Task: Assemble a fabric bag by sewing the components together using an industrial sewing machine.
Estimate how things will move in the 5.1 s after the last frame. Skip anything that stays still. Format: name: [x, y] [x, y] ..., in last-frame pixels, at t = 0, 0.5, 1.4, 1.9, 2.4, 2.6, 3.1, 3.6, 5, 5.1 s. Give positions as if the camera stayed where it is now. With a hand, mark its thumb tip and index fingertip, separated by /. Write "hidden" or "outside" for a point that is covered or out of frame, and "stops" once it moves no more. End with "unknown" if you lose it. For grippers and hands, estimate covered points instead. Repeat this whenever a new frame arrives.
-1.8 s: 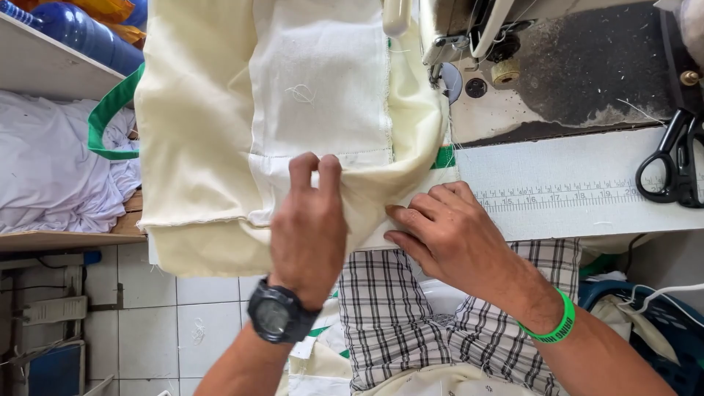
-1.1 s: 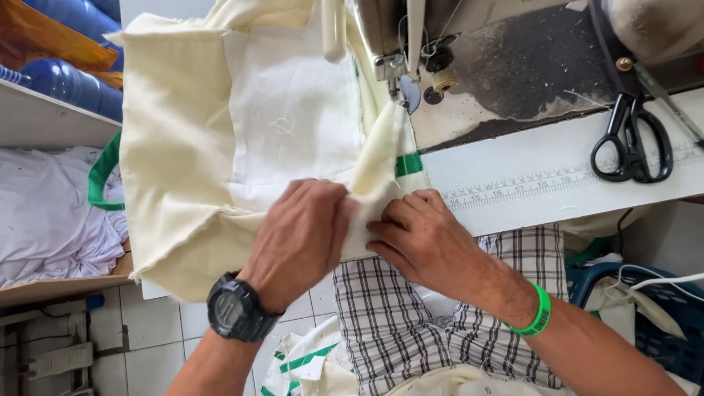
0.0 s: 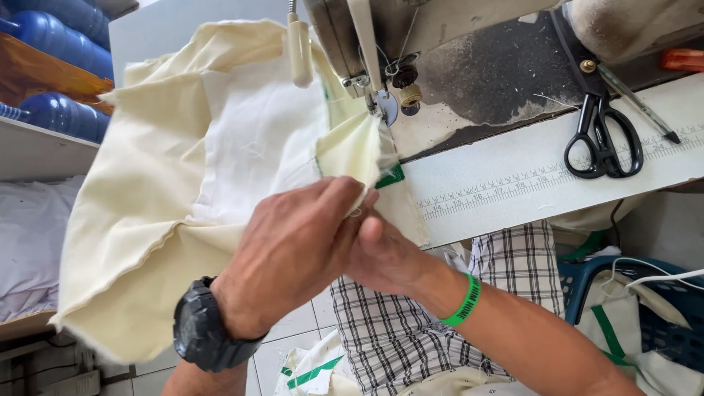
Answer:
cream fabric bag with white pocket and green handles: [229, 171] [236, 190] [245, 181] [243, 187] [243, 177] [250, 172] [256, 196] [248, 190] [250, 152] [249, 155]
left hand: [372, 209]/[345, 222] [388, 240]/[391, 236] [392, 259]/[391, 235] [395, 259]/[398, 241] [356, 260]/[359, 233] [391, 266]/[387, 231] [429, 249]/[427, 232] [343, 135]/[319, 140] [375, 248]/[372, 251] [369, 245]/[374, 245]
right hand: [371, 226]/[289, 213] [399, 240]/[323, 223] [422, 256]/[424, 227] [417, 262]/[417, 239] [385, 284]/[377, 232] [377, 322]/[369, 320] [381, 344]/[412, 337] [425, 222]/[420, 208] [390, 253]/[396, 239] [389, 254]/[397, 242]

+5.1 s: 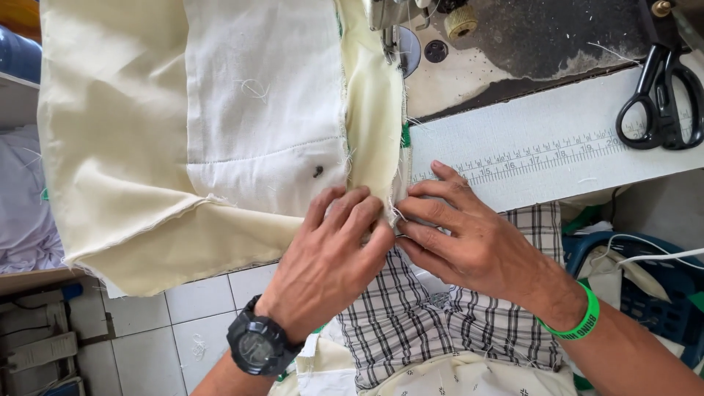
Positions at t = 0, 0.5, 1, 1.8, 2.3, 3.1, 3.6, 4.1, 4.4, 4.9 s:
cream fabric bag with white pocket and green handles: [231, 116] [230, 118] [228, 116] [236, 103] [236, 106] [239, 111] [242, 114] [248, 112] [241, 117] [237, 146]
left hand: [373, 228]/[379, 229] [345, 215]/[341, 211] [333, 183]/[341, 155] [382, 221]/[383, 218] [386, 228]/[391, 217] [389, 224]/[387, 225] [391, 240]/[393, 234] [390, 231]/[399, 227] [370, 142]/[374, 107] [349, 157]/[325, 132]
right hand: [396, 240]/[406, 227] [377, 257]/[371, 207] [330, 298]/[333, 219] [353, 314]/[343, 252] [372, 296]/[345, 270] [406, 230]/[411, 216] [414, 229]/[415, 219] [414, 236]/[420, 219] [404, 249]/[415, 227] [416, 255]/[445, 234]

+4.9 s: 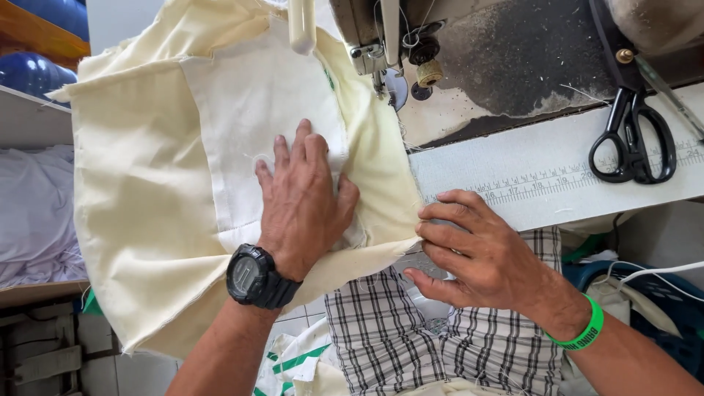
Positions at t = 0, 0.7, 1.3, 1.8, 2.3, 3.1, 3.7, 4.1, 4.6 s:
cream fabric bag with white pocket and green handles: [240, 167] [240, 176] [240, 179] [246, 181] [252, 180] [250, 178] [241, 180] [234, 182] [232, 179]
left hand: [343, 179]/[322, 155] [385, 202]/[388, 176] [401, 239]/[398, 239] [404, 256]/[408, 254] [407, 250]/[401, 255] [409, 250]/[403, 254] [399, 231]/[392, 214] [354, 152]/[347, 150] [325, 110]/[314, 115]
right hand: [401, 272]/[430, 252] [400, 275]/[430, 261] [408, 272]/[421, 255] [414, 273]/[424, 256] [418, 272]/[431, 253] [417, 271]/[426, 255] [419, 270]/[422, 252] [416, 267]/[420, 252] [376, 233]/[394, 224]

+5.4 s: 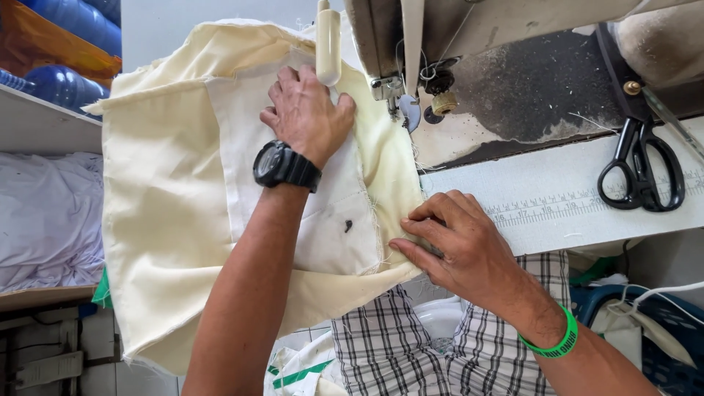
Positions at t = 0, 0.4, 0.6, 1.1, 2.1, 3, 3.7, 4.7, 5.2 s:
cream fabric bag with white pocket and green handles: [253, 189] [252, 184] [254, 173] [259, 175] [264, 168] [267, 166] [268, 173] [256, 163] [254, 157]
left hand: [341, 100]/[318, 89] [332, 76]/[305, 49] [338, 65]/[347, 70] [399, 148]/[377, 132] [353, 76]/[359, 64] [345, 77]/[340, 52] [439, 273]/[418, 236] [402, 154]/[393, 127] [401, 158]/[393, 128]
right hand: [392, 245]/[408, 230] [390, 248]/[405, 231] [389, 252]/[404, 232] [390, 253]/[406, 228] [395, 248]/[408, 225] [397, 243]/[412, 222] [428, 233]/[423, 218] unknown

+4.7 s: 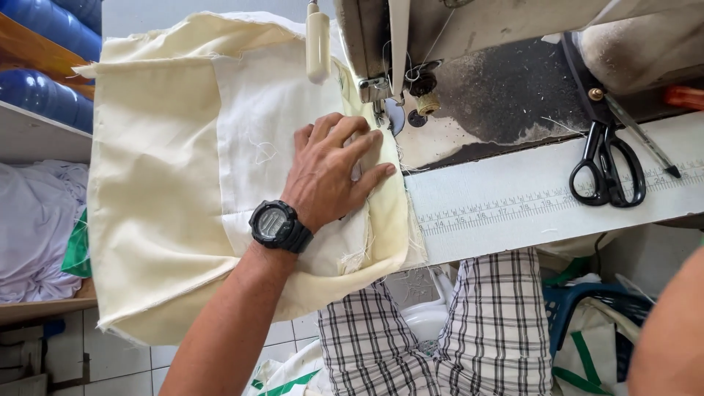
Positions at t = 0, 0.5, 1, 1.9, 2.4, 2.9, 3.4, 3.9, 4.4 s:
cream fabric bag with white pocket and green handles: [244, 174] [242, 168] [218, 174] [247, 171] [251, 174] [252, 177] [258, 173] [255, 164] [257, 165]
left hand: [388, 165]/[379, 139] [388, 168]/[380, 140] [372, 186]/[363, 155] [396, 170]/[390, 139] [395, 171]/[389, 139] [391, 164]/[384, 139] [374, 159]/[388, 136] [367, 148]/[381, 121] [365, 147]/[381, 120]

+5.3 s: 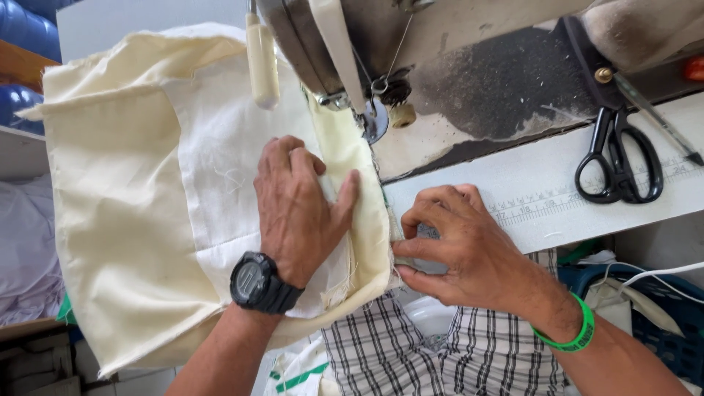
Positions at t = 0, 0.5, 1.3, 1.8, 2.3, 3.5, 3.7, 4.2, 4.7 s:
left hand: [348, 173]/[321, 171] [332, 172]/[326, 175] [326, 173]/[319, 174] [324, 115]/[314, 128] [315, 112]/[311, 120] [327, 178]/[349, 146] [339, 167]/[333, 139] [322, 149]/[310, 161] [356, 160]/[353, 152]
right hand: [396, 271]/[398, 255] [393, 262]/[402, 257] [395, 269]/[392, 237] [399, 272]/[396, 242] [399, 275]/[396, 252] [394, 282]/[392, 256] [395, 282]/[386, 251] stops

